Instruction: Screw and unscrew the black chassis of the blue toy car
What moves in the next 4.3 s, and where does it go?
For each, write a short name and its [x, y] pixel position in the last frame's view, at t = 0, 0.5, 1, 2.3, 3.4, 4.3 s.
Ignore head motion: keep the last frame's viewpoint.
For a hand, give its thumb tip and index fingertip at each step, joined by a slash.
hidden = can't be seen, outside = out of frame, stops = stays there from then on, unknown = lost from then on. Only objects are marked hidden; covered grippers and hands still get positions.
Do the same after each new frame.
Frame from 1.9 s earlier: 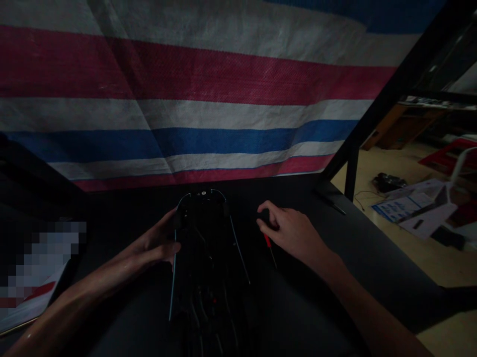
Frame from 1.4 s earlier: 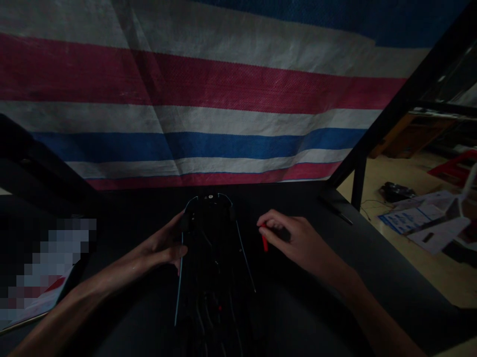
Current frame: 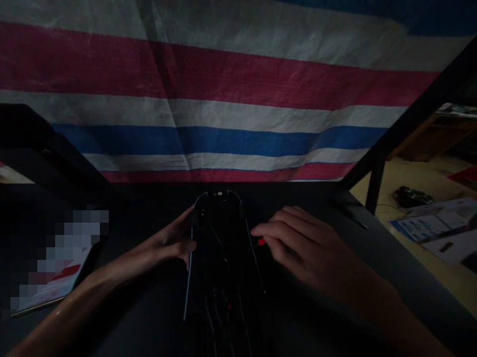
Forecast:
red-handled screwdriver: [262, 242] [262, 239] [262, 236] [264, 235] [260, 240] [283, 221]
right hand: [268, 234]/[252, 235] [246, 239]/[241, 242] [254, 237]/[240, 240] [254, 234]/[252, 239] [255, 241]/[244, 245] [272, 206]/[274, 228]

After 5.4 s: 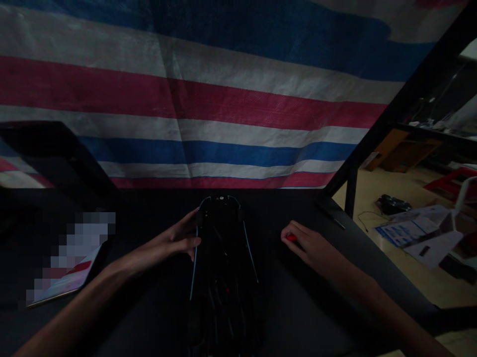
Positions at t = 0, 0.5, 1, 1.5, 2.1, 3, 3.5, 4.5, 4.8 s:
red-handled screwdriver: [290, 238] [203, 245] [198, 248] [203, 241] [199, 243] [206, 214] [201, 214] [191, 228] [192, 236]
left hand: [201, 236]/[203, 205] [200, 243]/[207, 206] [198, 246]/[207, 206] [200, 244]/[207, 205] [199, 246]/[207, 206] [200, 247]/[207, 206] [203, 239]/[209, 204] [199, 242]/[210, 208] unknown
right hand: [285, 238]/[282, 242] [194, 257]/[200, 254] [193, 257]/[197, 257] [192, 258]/[197, 255] [190, 255]/[193, 257] [192, 220]/[196, 232] [194, 202]/[195, 216] [174, 234]/[182, 241] [181, 242]/[183, 244]

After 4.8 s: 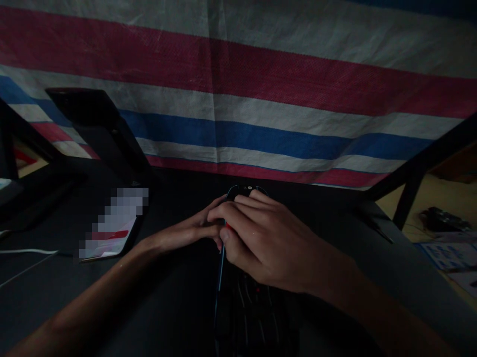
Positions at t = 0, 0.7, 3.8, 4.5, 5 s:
red-handled screwdriver: [227, 227] [231, 226] hidden [302, 232] [293, 251]
right hand: [217, 232]/[217, 233] [223, 230]/[217, 226] [220, 232]/[220, 239] [296, 206]/[299, 224] [285, 223]/[282, 221]

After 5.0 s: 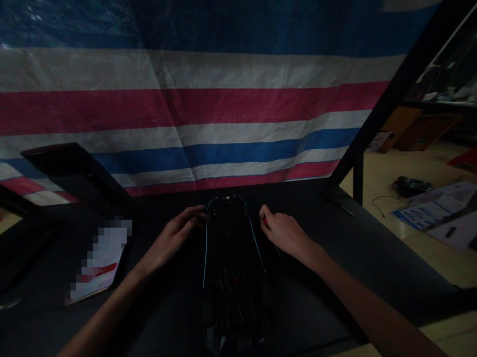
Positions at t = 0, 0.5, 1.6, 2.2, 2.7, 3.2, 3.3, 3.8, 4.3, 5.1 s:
left hand: [199, 218]/[207, 209] [200, 223]/[204, 229] [199, 224]/[204, 231] [200, 223]/[205, 229] [201, 223]/[205, 230] [201, 224]/[205, 229] [200, 225]/[205, 229] [201, 224]/[205, 229] [201, 224]/[205, 229] [200, 224]/[204, 223]
right hand: [263, 222]/[261, 221] [265, 217]/[265, 218] [266, 216]/[266, 219] [267, 216]/[266, 220] [266, 216]/[266, 220] [267, 217]/[267, 220] [267, 217]/[267, 221] [267, 217]/[266, 221] [267, 217]/[267, 221] [262, 224]/[271, 226]

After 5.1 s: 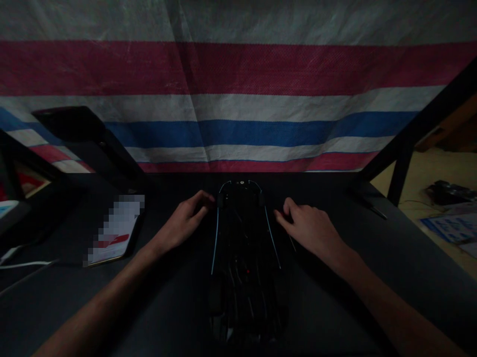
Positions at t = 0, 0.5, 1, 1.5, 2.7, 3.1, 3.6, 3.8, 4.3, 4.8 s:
red-handled screwdriver: [288, 234] [287, 213] [275, 211] [273, 218] [283, 208] [280, 211] [284, 211] [288, 210] [287, 213] [288, 216]
left hand: [211, 205]/[215, 205] [221, 205]/[221, 190] [227, 216]/[223, 188] stops
right hand: [277, 213]/[286, 217] [281, 197]/[284, 206] [280, 201]/[281, 196] [278, 203]/[269, 205] [276, 206]/[268, 207] [279, 206]/[266, 203] [277, 211]/[265, 203] [280, 209]/[270, 202] [285, 212]/[272, 205] [284, 213]/[272, 209]

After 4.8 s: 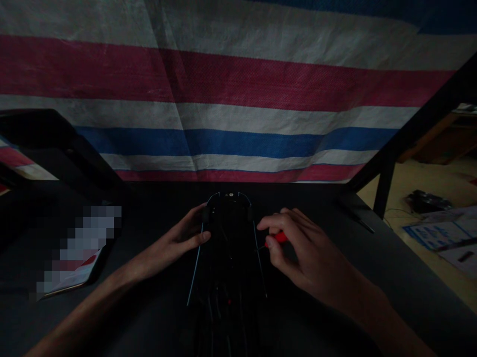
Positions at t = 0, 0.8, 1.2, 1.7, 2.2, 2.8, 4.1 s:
right hand: [271, 235]/[258, 231] [270, 232]/[253, 223] [265, 235]/[252, 229] [261, 241]/[261, 243] [264, 236]/[257, 237] [268, 235]/[259, 239] [273, 233]/[264, 239]

